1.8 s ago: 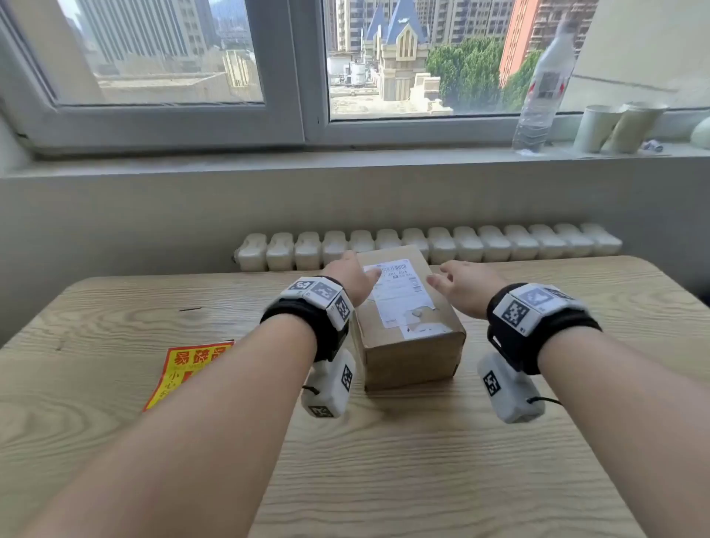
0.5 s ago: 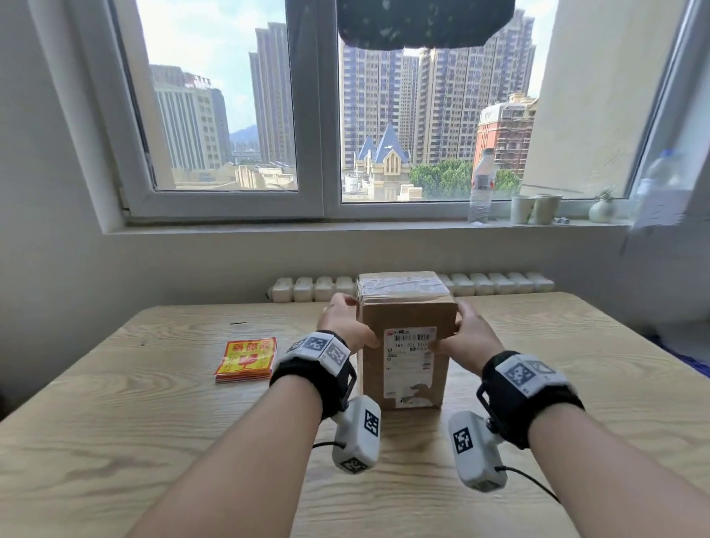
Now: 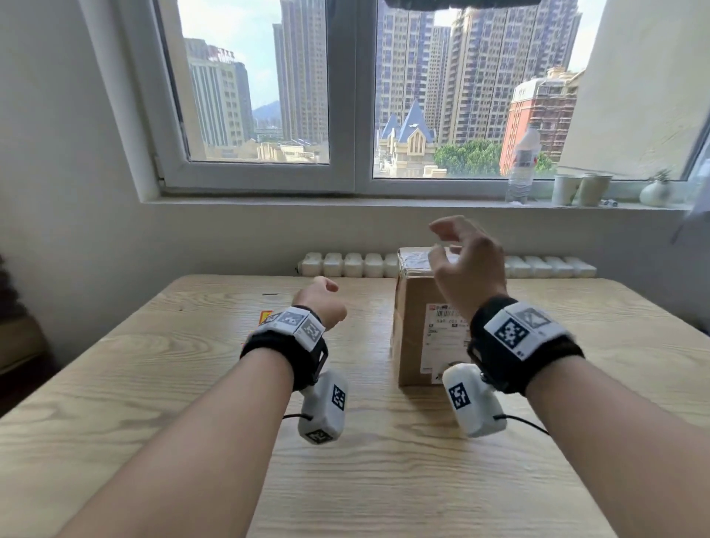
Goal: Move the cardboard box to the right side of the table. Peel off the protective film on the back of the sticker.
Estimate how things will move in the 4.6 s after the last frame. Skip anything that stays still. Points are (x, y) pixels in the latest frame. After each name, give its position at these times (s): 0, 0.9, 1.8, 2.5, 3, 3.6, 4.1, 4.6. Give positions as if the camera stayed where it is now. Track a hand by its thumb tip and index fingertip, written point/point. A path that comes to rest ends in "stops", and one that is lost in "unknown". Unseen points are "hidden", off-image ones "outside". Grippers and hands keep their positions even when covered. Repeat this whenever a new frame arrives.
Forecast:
yellow and red fragile sticker: (267, 317) (267, 317) (281, 323) (278, 312) (299, 303) (332, 292) (341, 295) (326, 295)
left hand: (338, 311)/(339, 289) (273, 338)/(287, 329) (275, 320)/(268, 324) (258, 306)/(255, 312) (272, 329)/(271, 330) (298, 351)/(296, 340) (306, 342)/(308, 339) (302, 330)/(303, 329)
right hand: (432, 248)/(429, 225) (295, 340)/(295, 334) (290, 346)/(295, 336) (299, 321)/(308, 308) (319, 298)/(332, 260) (352, 291)/(372, 254) (361, 297)/(379, 260) (349, 306)/(367, 265)

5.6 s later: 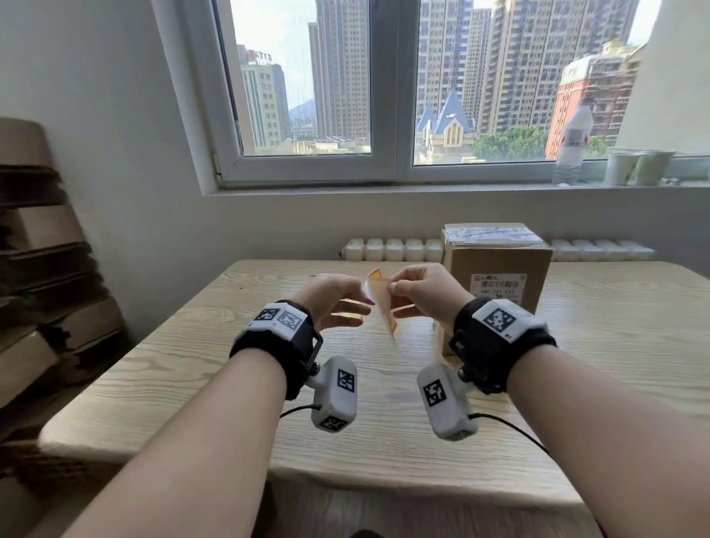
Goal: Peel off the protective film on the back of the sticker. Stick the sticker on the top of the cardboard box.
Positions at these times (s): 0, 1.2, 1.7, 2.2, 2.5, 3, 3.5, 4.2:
yellow and red fragile sticker: (383, 302) (401, 306) (399, 306) (401, 296) (417, 295) (427, 294) (402, 306) (414, 244)
white sticker backing film: (373, 295) (356, 322) (343, 349) (325, 366) stops
left hand: (364, 297)/(371, 297) (345, 318)/(351, 303) (323, 342)/(329, 330) (365, 253)/(373, 274) (387, 257)/(374, 262) (401, 227)/(415, 254) (386, 251)/(379, 244) (394, 245)/(398, 245)
right hand: (392, 289)/(386, 294) (393, 289)/(398, 295) (396, 286)/(401, 292) (395, 273)/(396, 273) (411, 262)/(409, 262) (413, 263)/(411, 262) (405, 277)/(414, 266) (426, 256)/(441, 242)

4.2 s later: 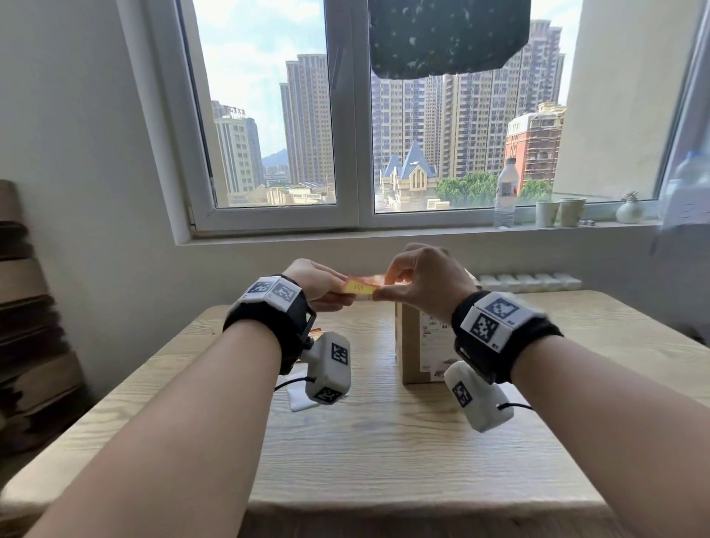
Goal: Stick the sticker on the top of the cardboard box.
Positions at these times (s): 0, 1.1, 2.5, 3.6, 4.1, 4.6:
yellow and red fragile sticker: (364, 286) (432, 239) (436, 261) (433, 269) (430, 272) (433, 278)
left hand: (348, 287)/(352, 287) (422, 252)/(416, 231) (427, 270)/(420, 263) (428, 276)/(403, 264) (426, 267)/(401, 270) (412, 262)/(417, 255)
right hand: (372, 296)/(385, 284) (455, 241)/(454, 237) (456, 268)/(453, 266) (437, 276)/(452, 270) (434, 269)/(450, 255) (446, 262)/(438, 258)

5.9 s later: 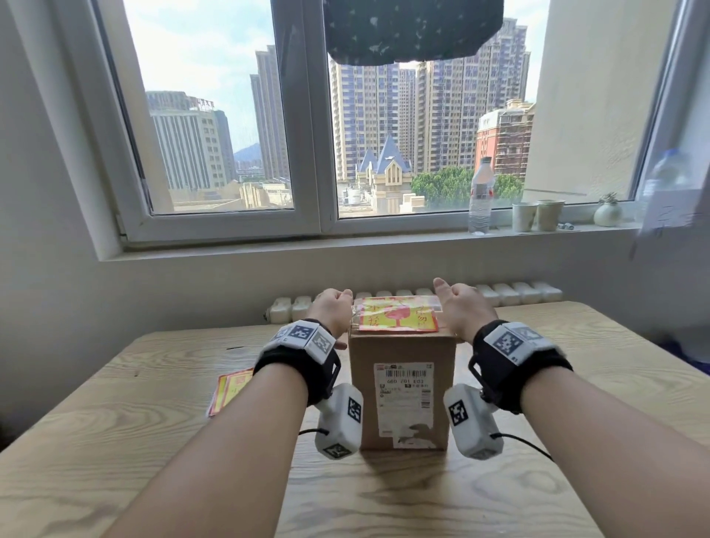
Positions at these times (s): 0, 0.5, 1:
brown cardboard box: (402, 377) (404, 378) (400, 325)
left hand: (348, 287)/(355, 306) (365, 310)/(369, 334) (371, 278)/(372, 300)
right hand: (436, 275)/(440, 301) (434, 305)/(433, 334) (426, 275)/(427, 295)

